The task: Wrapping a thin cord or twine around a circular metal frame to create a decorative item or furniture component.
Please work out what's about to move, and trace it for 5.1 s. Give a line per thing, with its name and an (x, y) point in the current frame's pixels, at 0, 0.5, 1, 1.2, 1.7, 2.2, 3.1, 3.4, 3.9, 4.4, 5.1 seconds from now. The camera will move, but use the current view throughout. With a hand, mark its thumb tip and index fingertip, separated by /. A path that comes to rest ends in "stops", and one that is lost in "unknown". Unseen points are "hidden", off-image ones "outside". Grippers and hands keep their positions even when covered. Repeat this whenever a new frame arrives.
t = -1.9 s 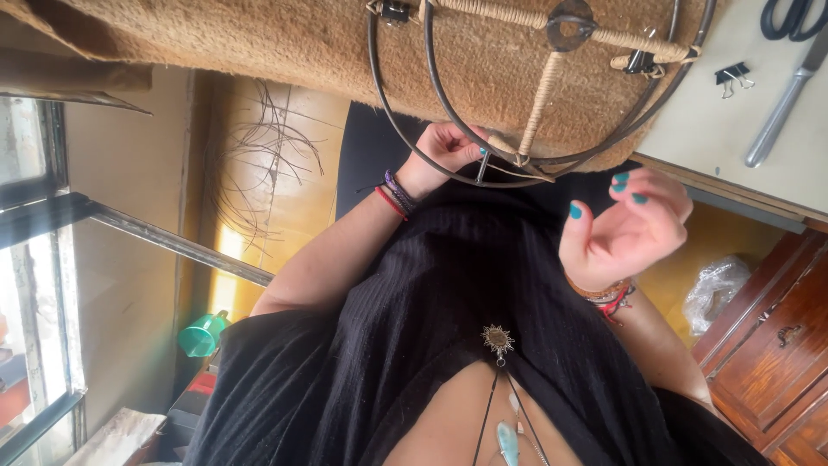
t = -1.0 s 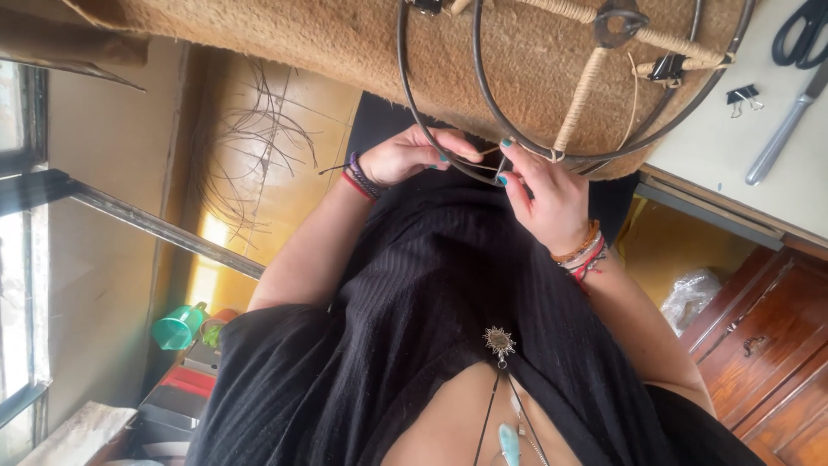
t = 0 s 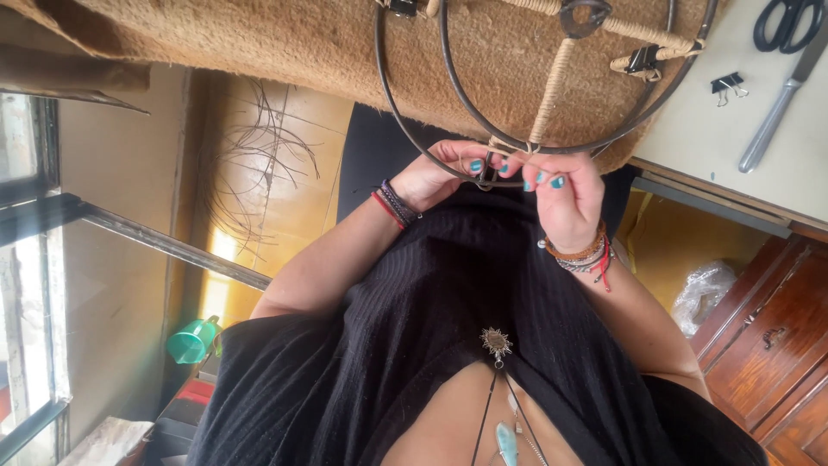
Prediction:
thin beige cord: (507, 154) (474, 162) (502, 159) (560, 165) (458, 195) (490, 159) (598, 171) (475, 152) (486, 150) (523, 158) (485, 154)
left hand: (485, 165)/(500, 155) (492, 167)/(505, 147) (488, 147)/(511, 161) (487, 145)/(483, 164) (445, 154)/(466, 158) (450, 159)/(476, 149) (477, 146)/(483, 160) (441, 152)/(469, 151) (445, 137)/(472, 128) (484, 147)/(508, 139) (468, 159)/(489, 159)
right hand: (563, 174)/(542, 177) (515, 183)/(495, 193) (599, 163)/(580, 162) (669, 167)/(648, 164) (490, 166)/(482, 145) (574, 169)/(546, 178) (707, 151)/(681, 150) (506, 185)/(501, 166) (554, 164)/(534, 170) (578, 148)/(558, 149) (489, 161)/(484, 156)

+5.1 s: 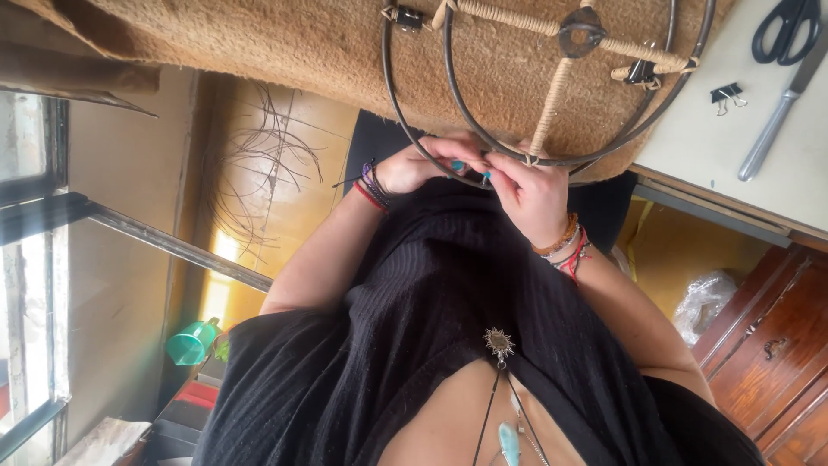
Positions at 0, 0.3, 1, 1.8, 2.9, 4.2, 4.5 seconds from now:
thin beige cord: (485, 159) (543, 163) (475, 161) (529, 169) (494, 171) (506, 179) (486, 158)
circular metal frame: (558, 52) (560, 51) (555, 50) (538, 46) (544, 51) (561, 43) (562, 48)
left hand: (468, 163)/(489, 164) (480, 172)/(511, 144) (460, 159)/(468, 161) (477, 162)/(506, 135) (494, 169)/(493, 164) (457, 162)/(480, 161) (469, 167)/(484, 170)
right hand: (489, 166)/(484, 161) (560, 169)/(546, 191) (485, 187)/(486, 164) (547, 172)/(527, 191) (491, 196)/(500, 184) (501, 178)/(504, 162) (489, 166)/(482, 162)

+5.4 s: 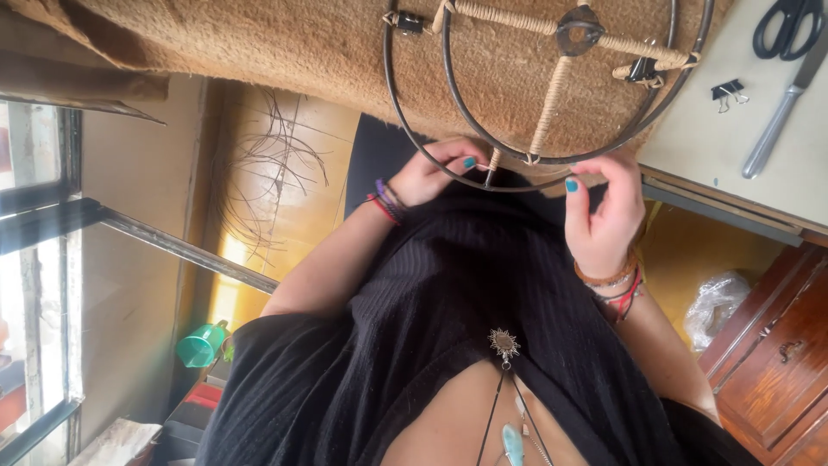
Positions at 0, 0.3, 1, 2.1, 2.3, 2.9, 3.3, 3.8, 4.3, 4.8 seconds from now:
thin beige cord: (530, 179) (477, 166) (555, 155) (479, 162) (564, 161) (474, 168) (473, 175) (521, 168) (470, 170) (490, 180)
left hand: (475, 161)/(489, 165) (458, 166)/(474, 169) (480, 156)/(512, 133) (443, 168)/(476, 143) (467, 172)/(505, 133) (454, 163)/(464, 164) (457, 172)/(473, 171) (480, 159)/(514, 133) (453, 159)/(460, 162) (459, 160)/(482, 155)
right hand: (583, 177)/(582, 170) (489, 174)/(481, 155) (533, 163)/(526, 189) (511, 181)/(503, 184) (545, 170)/(529, 190) (490, 183)/(487, 163) (486, 176)/(477, 170) (541, 157)/(528, 169) (492, 175)/(483, 160) (500, 190)/(491, 192)

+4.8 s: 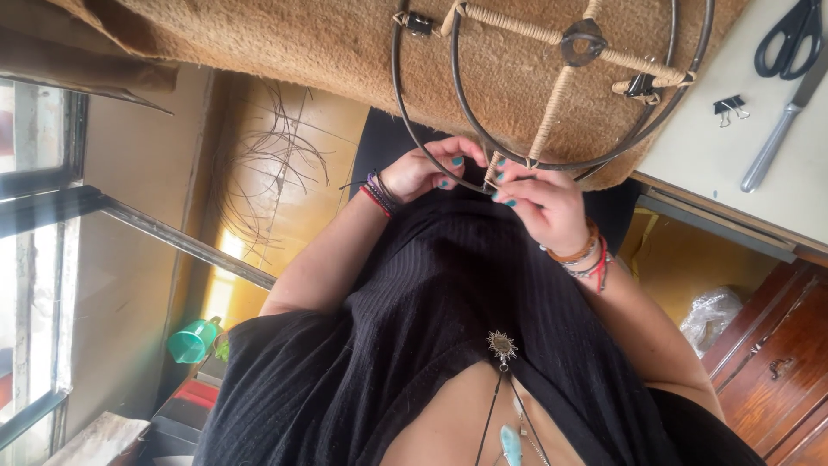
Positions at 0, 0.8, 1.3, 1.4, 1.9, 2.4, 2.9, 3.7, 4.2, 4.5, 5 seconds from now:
thin beige cord: (493, 183) (483, 184) (474, 179) (495, 186) (521, 176) (491, 183) (473, 180) (515, 183) (505, 187) (492, 185) (480, 183)
left hand: (462, 161)/(485, 158) (475, 177)/(483, 182) (449, 174)/(478, 171) (458, 172)/(490, 155) (489, 168)/(523, 145) (487, 176)/(481, 183) (450, 169)/(474, 170) (480, 184)/(510, 173) (492, 179)/(502, 178) (492, 182)/(494, 188) (460, 174)/(473, 179)
right hand: (503, 193)/(494, 194) (492, 204)/(492, 183) (490, 180)/(485, 179) (513, 188)/(503, 195) (544, 168)/(528, 181) (481, 190)/(487, 168) (483, 180)/(478, 173) (540, 175)/(526, 175) (520, 183)/(515, 181) (485, 192)/(496, 162) (487, 188)/(480, 174)

